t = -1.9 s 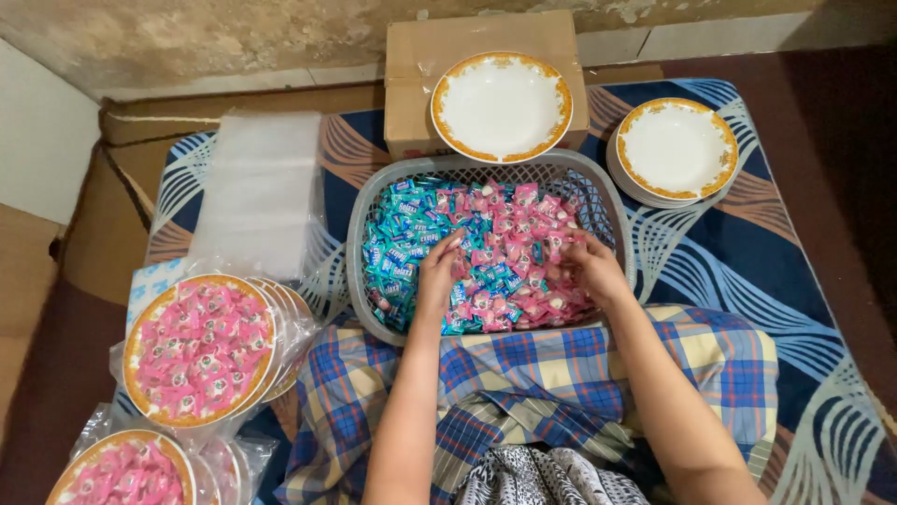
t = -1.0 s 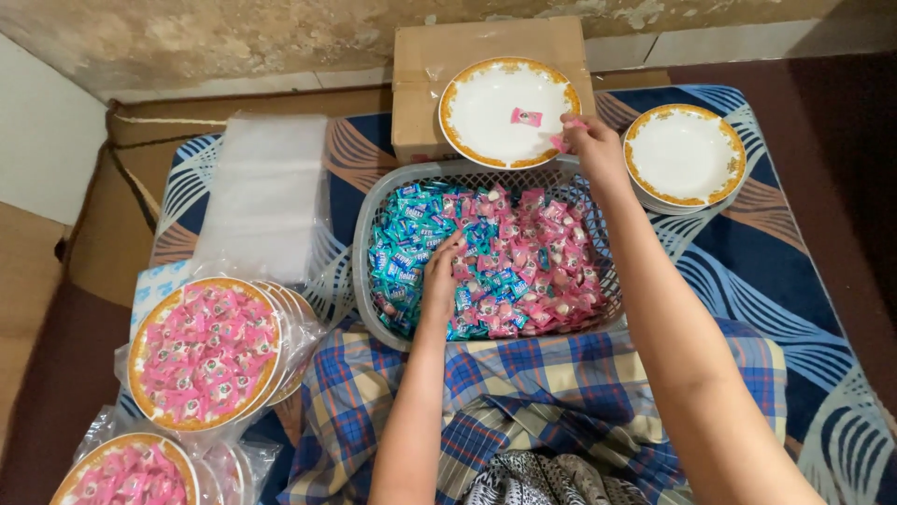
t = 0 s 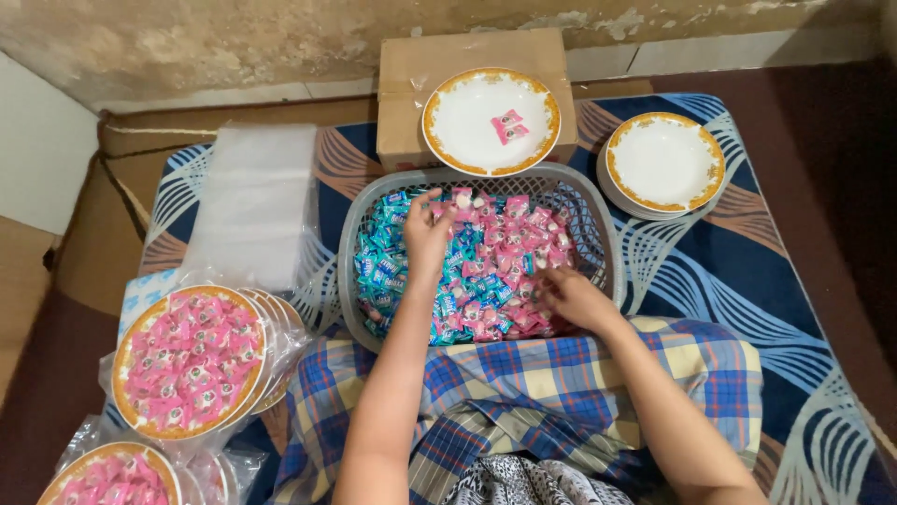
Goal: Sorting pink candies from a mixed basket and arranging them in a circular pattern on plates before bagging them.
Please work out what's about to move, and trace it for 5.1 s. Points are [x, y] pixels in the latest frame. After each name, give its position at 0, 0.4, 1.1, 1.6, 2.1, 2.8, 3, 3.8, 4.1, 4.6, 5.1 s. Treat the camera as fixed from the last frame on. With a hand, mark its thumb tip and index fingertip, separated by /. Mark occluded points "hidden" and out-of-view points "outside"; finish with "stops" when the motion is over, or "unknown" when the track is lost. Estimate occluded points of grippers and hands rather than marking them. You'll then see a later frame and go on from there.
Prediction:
pink wrapped candy: [506, 122] [506, 122] [506, 122] [509, 109] [496, 101] [499, 112] stops
pink wrapped candy: [460, 205] [478, 150] [459, 136] [463, 106] [460, 109] [466, 115] stops
pink wrapped candy: hidden hidden hidden hidden hidden hidden [538, 279] [553, 269] [530, 196] [526, 122] [526, 122]
pink wrapped candy: hidden hidden hidden hidden hidden hidden hidden hidden hidden [455, 256] [502, 138]
left hand: [454, 208]/[439, 192] [477, 151]/[487, 141] [502, 161]/[492, 151] [526, 131]/[505, 114] [524, 124]/[502, 125] [464, 277]/[467, 271] [469, 285]/[468, 274] [465, 284]/[470, 281] [463, 287]/[466, 280] [457, 261]/[460, 253] [498, 148]/[505, 134]
right hand: [546, 298]/[538, 279] [543, 298]/[536, 281] [544, 298]/[540, 282] [543, 299]/[540, 283] [541, 300]/[534, 282] [545, 303]/[539, 293] [544, 294]/[535, 276] [566, 273]/[560, 259] [544, 213]/[542, 197] [552, 224]/[548, 205] [573, 272]/[567, 258]

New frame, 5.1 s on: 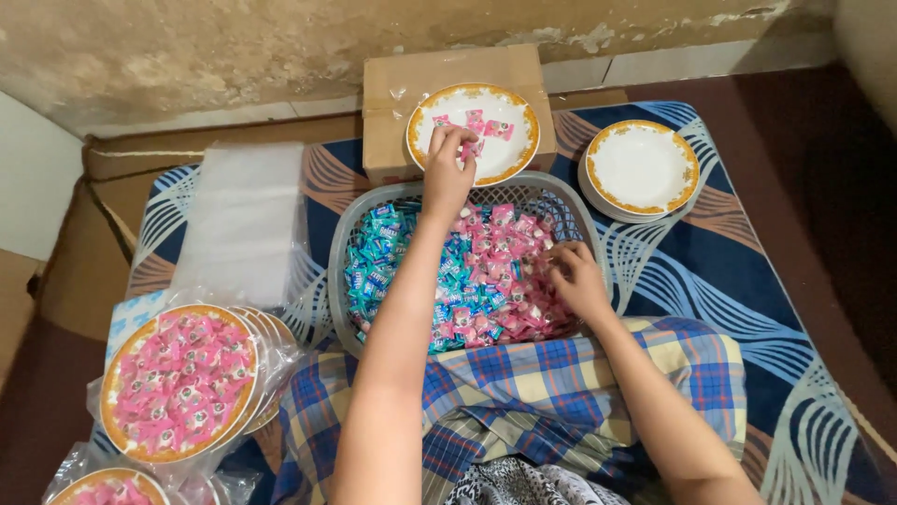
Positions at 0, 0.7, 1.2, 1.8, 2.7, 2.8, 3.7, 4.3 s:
pink wrapped candy: [472, 147] [467, 166] stops
pink wrapped candy: hidden hidden hidden [522, 277] [510, 176] [502, 163] [485, 135] [485, 135]
pink wrapped candy: hidden hidden hidden hidden [446, 291] [445, 286] [441, 147] [445, 143]
left hand: [470, 157]/[475, 143] [475, 293]/[474, 278] [470, 316]/[472, 298] [461, 328]/[470, 305] [456, 296]/[455, 287] [455, 293]/[452, 281] [466, 185]/[451, 157] [488, 306]/[490, 281]
right hand: [551, 273]/[544, 260] [528, 297]/[528, 270] [528, 304]/[524, 289] [529, 289]/[522, 274] [525, 191]/[520, 181] [515, 188]/[505, 166] [539, 271]/[532, 253] [529, 310]/[526, 286]

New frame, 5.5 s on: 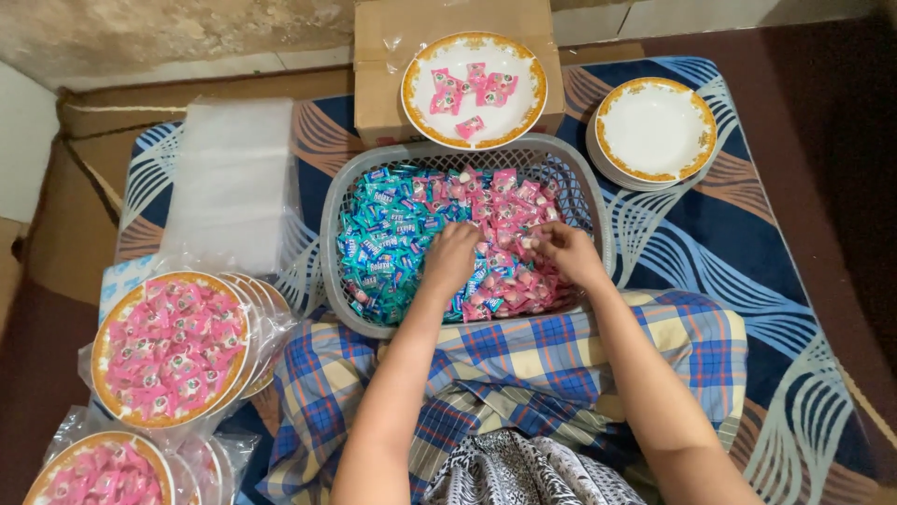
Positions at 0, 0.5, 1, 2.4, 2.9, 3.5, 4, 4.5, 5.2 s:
pink wrapped candy: [534, 240] [545, 227] [501, 111] [501, 111] [501, 111] [501, 111] hidden hidden hidden
pink wrapped candy: hidden hidden hidden [530, 248] [528, 249] [502, 169] [504, 118] stops
pink wrapped candy: hidden hidden hidden hidden [451, 217] [460, 220] [457, 162] [454, 113] [454, 113]
left hand: [468, 248]/[481, 241] [482, 257]/[480, 250] [468, 229]/[464, 224] [465, 241]/[473, 228] [448, 226]/[452, 205] [460, 233]/[465, 228] [449, 176]/[449, 163] [435, 173]/[433, 161] [457, 223]/[468, 207]
right hand: [531, 248]/[531, 236] [542, 237]/[536, 222] [522, 156]/[518, 141] [533, 266]/[527, 246] [543, 249]/[527, 214] [519, 172]/[511, 159] [551, 206]/[549, 187] [548, 236]/[546, 222] [528, 259]/[532, 245]

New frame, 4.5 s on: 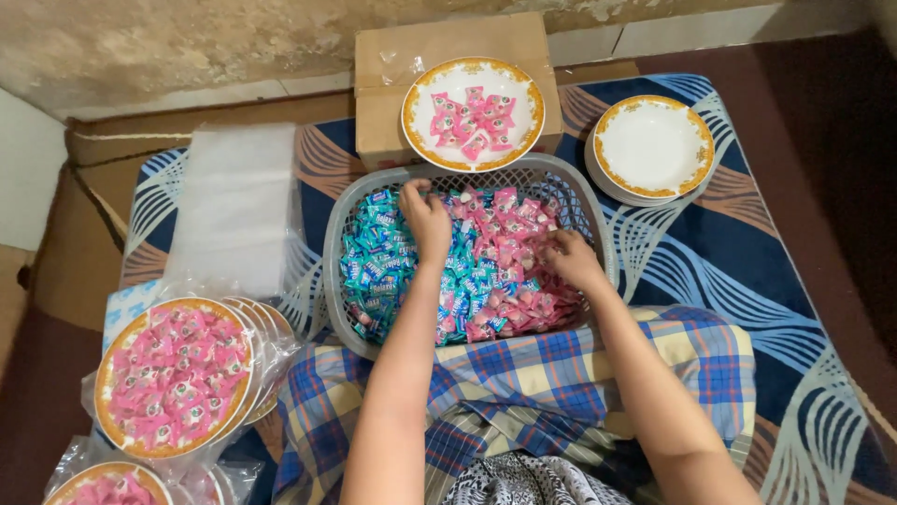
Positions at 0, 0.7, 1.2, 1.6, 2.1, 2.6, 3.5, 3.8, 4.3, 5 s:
pink wrapped candy: hidden hidden [529, 260] [521, 271] [561, 214] [494, 143] hidden hidden hidden hidden
pink wrapped candy: hidden hidden hidden [447, 227] [444, 226] [447, 219] hidden hidden hidden [427, 191]
left hand: [432, 196]/[430, 184] [456, 243]/[466, 227] [459, 234]/[451, 213] [445, 233]/[440, 223] [444, 236]/[441, 224] [435, 224]/[446, 212] [407, 234]/[411, 216] [418, 238]/[413, 213] [420, 236]/[422, 224] [420, 195]/[419, 186]
right hand: [546, 254]/[543, 240] [526, 277]/[530, 263] [534, 262]/[530, 253] [519, 291]/[517, 270] [567, 216]/[557, 205] [538, 190]/[538, 168] [509, 129]/[499, 111] [502, 125]/[498, 114] [502, 119]/[511, 122] [522, 281]/[522, 253]

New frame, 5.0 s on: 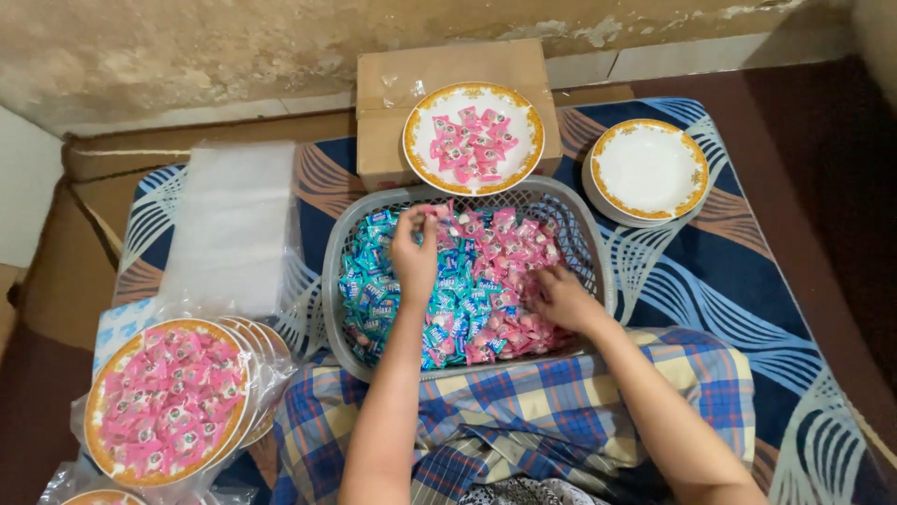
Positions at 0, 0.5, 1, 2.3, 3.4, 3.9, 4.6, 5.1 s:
pink wrapped candy: [437, 212] [441, 165] [441, 165] hidden hidden hidden hidden hidden
pink wrapped candy: hidden hidden [532, 277] [523, 158] [515, 148] stops
pink wrapped candy: hidden hidden hidden hidden hidden hidden [541, 270] [549, 233]
left hand: [432, 218]/[431, 209] [423, 191]/[432, 162] [449, 254]/[451, 243] [432, 256]/[432, 242] [444, 233]/[443, 215] [454, 263]/[450, 242] [468, 255]/[469, 241] [456, 260]/[465, 251]
right hand: [533, 303]/[533, 274] [526, 304]/[523, 294] [527, 282]/[522, 273] [531, 194]/[526, 170] [539, 296]/[539, 269] [535, 311]/[535, 289] [546, 279]/[539, 265] [551, 230]/[550, 222]

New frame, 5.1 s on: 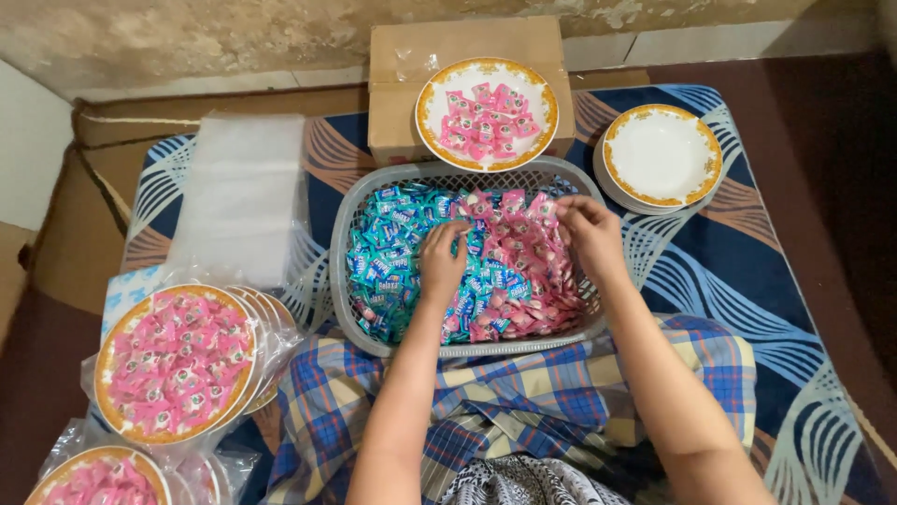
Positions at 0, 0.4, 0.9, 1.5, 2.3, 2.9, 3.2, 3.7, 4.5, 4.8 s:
pink wrapped candy: [558, 213] [521, 140] hidden hidden hidden hidden hidden hidden hidden hidden
pink wrapped candy: hidden hidden hidden hidden [531, 263] [549, 258] [556, 248] [544, 171] hidden hidden
pink wrapped candy: hidden hidden hidden hidden [471, 231] [466, 237] [460, 237] [459, 237] [445, 146] [449, 140]
left hand: [463, 238]/[472, 228] [460, 228]/[471, 224] [480, 150]/[488, 138] [478, 217]/[490, 207] [474, 242]/[477, 227] [468, 249]/[461, 225] [463, 248]/[455, 226] [462, 247]/[446, 226] [449, 153]/[442, 142] [431, 152]/[422, 137]
right hand: [560, 210]/[559, 202] [559, 156]/[559, 145] [555, 225]/[550, 211] [544, 259]/[542, 242] [536, 282]/[528, 251] [547, 259]/[550, 244] [551, 256]/[551, 242] [550, 167]/[556, 151] [561, 241]/[553, 230] [560, 267]/[554, 258]

